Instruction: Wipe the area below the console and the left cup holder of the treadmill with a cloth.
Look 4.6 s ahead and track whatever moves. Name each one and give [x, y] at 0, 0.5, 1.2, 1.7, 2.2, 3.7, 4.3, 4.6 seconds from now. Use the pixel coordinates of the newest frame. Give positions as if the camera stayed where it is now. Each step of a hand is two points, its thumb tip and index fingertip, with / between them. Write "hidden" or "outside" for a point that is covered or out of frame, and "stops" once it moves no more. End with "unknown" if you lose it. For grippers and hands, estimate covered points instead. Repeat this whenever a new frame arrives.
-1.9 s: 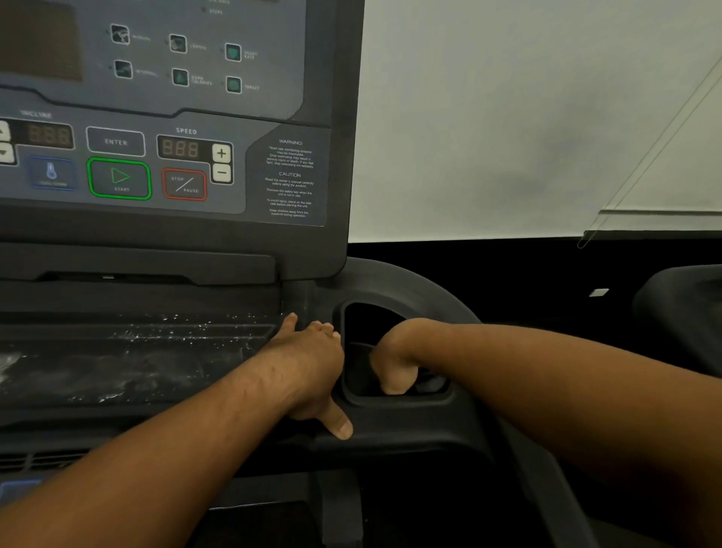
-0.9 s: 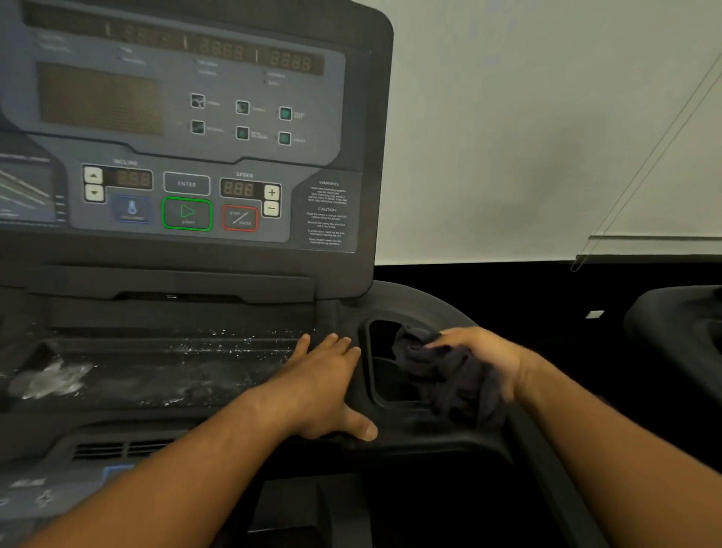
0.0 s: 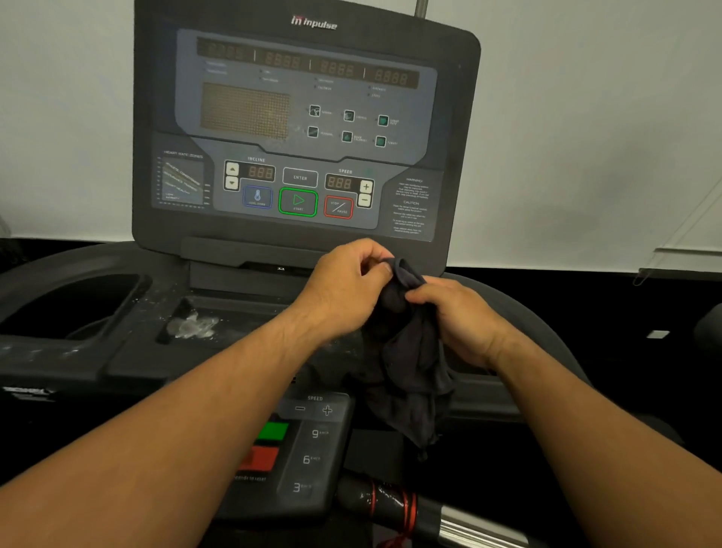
dark gray cloth: [406, 348] [430, 332] [455, 344] [458, 352] [478, 334] [437, 310] [417, 346] [416, 364]
left hand: [389, 264]/[398, 268] [411, 323]/[415, 325] [437, 290]/[443, 320] [481, 312]/[448, 328] [476, 273]/[478, 292] [407, 329]/[415, 335] [356, 344]/[355, 308] [352, 350]/[350, 301]
right hand: [406, 303]/[384, 299] [442, 251]/[439, 268] [466, 322]/[466, 333] [479, 366]/[443, 321] [488, 330]/[473, 307] [449, 358]/[424, 342] [391, 333]/[404, 302] [388, 356]/[397, 317]

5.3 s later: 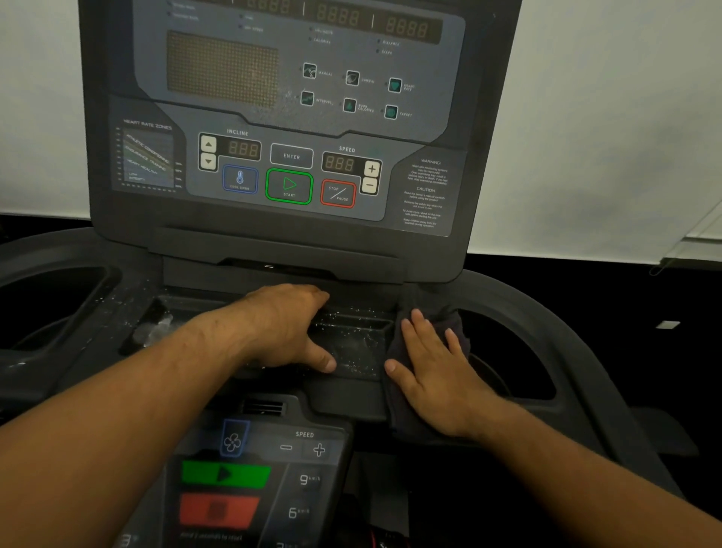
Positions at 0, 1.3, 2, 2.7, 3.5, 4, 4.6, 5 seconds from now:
dark gray cloth: [424, 373] [375, 372] [380, 385] [363, 355] [318, 339] [316, 344] [323, 354] [266, 328]
left hand: [337, 365]/[331, 288] [325, 331]/[306, 291] [307, 364]/[301, 284] [310, 358]/[296, 285] [258, 374]/[275, 285] [243, 376]/[270, 286] [242, 376]/[267, 287] [199, 312]/[215, 269]
right hand: [391, 361]/[405, 317] [345, 401]/[347, 343] [365, 402]/[367, 343] [343, 373]/[335, 318] [300, 357]/[293, 314] [298, 369]/[291, 324] [319, 374]/[310, 333] [254, 349]/[242, 314]

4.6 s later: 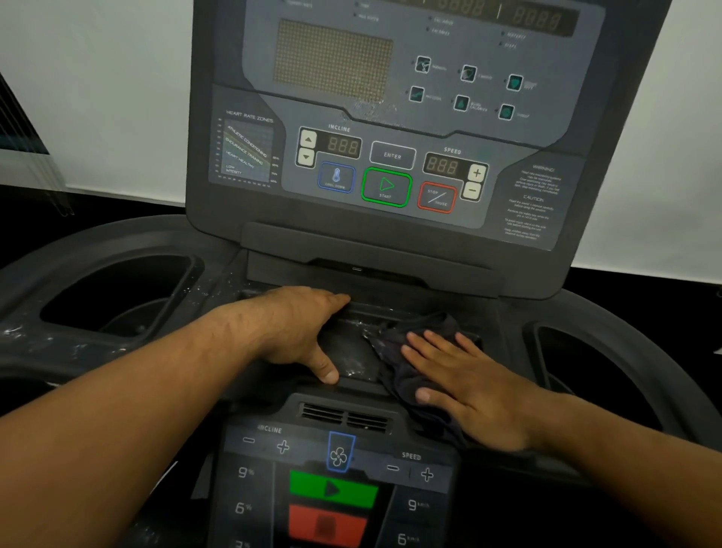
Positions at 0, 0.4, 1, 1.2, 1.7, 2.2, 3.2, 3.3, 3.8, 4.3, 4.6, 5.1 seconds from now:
dark gray cloth: [420, 367] [354, 333] [354, 330] [349, 318] [307, 329] [327, 331] [244, 333] [234, 327] [233, 289] [210, 309] [232, 282] [195, 323]
left hand: [334, 382]/[352, 289] [294, 313]/[305, 268] [369, 348]/[356, 324] [400, 361]/[385, 329] [325, 359]/[314, 359] [336, 355]/[347, 333] [263, 350]/[263, 324] [256, 340]/[250, 314] [265, 294]/[233, 255] [236, 317]/[212, 282] [257, 282]/[239, 246] [220, 335]/[209, 295]
right hand: [423, 391]/[399, 342] [345, 355]/[328, 316] [417, 360]/[411, 334] [424, 354]/[416, 328] [417, 355]/[408, 333] [405, 361]/[398, 333] [367, 353]/[362, 340] stops

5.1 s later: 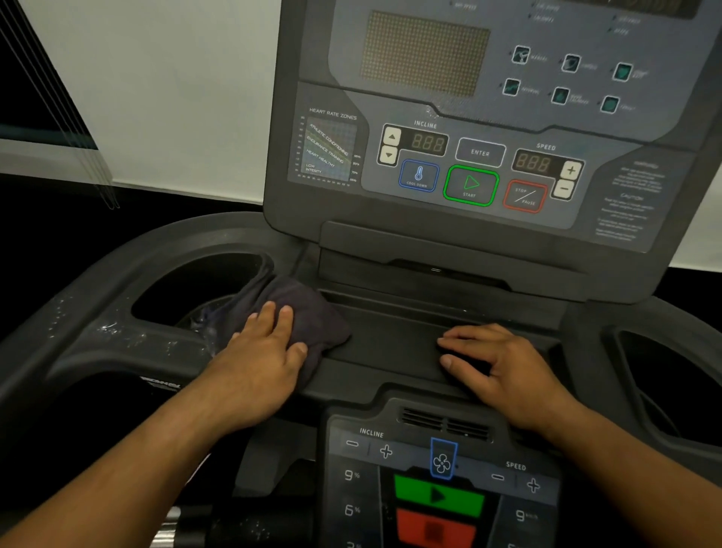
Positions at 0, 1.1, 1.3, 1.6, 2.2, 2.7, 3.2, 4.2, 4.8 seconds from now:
dark gray cloth: [274, 322] [403, 302] [468, 312] [536, 327] [333, 293] [297, 277] [393, 300] [380, 300] [455, 350]
left hand: [300, 336]/[284, 295] [385, 322]/[394, 318] [473, 324]/[465, 329] [563, 339]/[563, 330] [328, 298]/[322, 285] [298, 284]/[293, 278] [406, 304]/[411, 296] [376, 308]/[383, 294] [460, 329]/[462, 324]
right hand: [447, 360]/[436, 340] [474, 372]/[460, 360] [508, 392]/[486, 382] [530, 410]/[498, 390] [511, 385]/[499, 364] [498, 364]/[493, 343] [487, 359]/[479, 336] [489, 359]/[480, 337] [488, 381]/[465, 331]

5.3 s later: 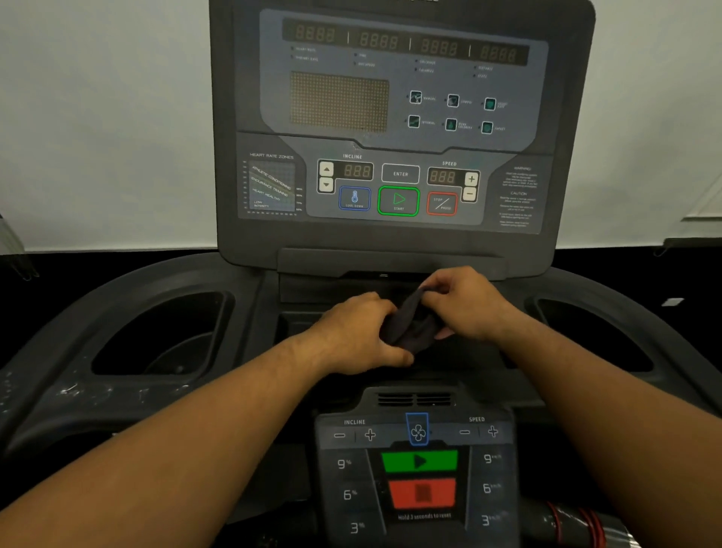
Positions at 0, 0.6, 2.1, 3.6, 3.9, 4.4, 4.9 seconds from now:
dark gray cloth: [411, 323] [420, 332] [399, 323] [465, 486] [448, 472] [413, 490] [367, 490]
left hand: [414, 348]/[399, 325] [420, 333]/[402, 326] [400, 276]/[398, 280] [349, 487]/[334, 380] [359, 476]/[336, 389] [327, 402]/[342, 392] [255, 384]/[276, 365]
right hand: [424, 297]/[415, 298] [422, 330]/[423, 319] [405, 321]/[423, 313] outside/[447, 427] [412, 495]/[427, 371] outside/[395, 424] outside/[348, 438]

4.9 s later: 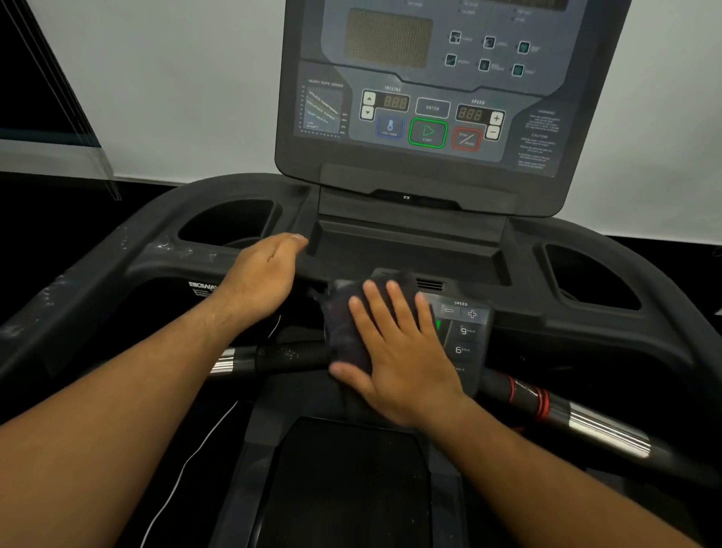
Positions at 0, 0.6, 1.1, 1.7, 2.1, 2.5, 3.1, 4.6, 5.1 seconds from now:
dark gray cloth: [367, 328] [362, 325] [389, 321] [385, 325] [416, 327] [387, 336] [428, 295] [639, 462] [612, 442]
left hand: [296, 236]/[312, 237] [310, 234]/[319, 249] [350, 226]/[356, 244] [345, 213]/[355, 229] [345, 222]/[358, 232] [339, 221]/[351, 224] [357, 266]/[358, 253] [543, 419]/[542, 376] [542, 414]/[539, 330]
right hand: [334, 361]/[358, 296] [333, 352]/[351, 294] [357, 322]/[382, 269] [345, 314]/[369, 259] [379, 307]/[391, 254] [362, 358]/[369, 295] [434, 262]/[452, 277] [619, 409]/[625, 444] [589, 460]/[583, 418]

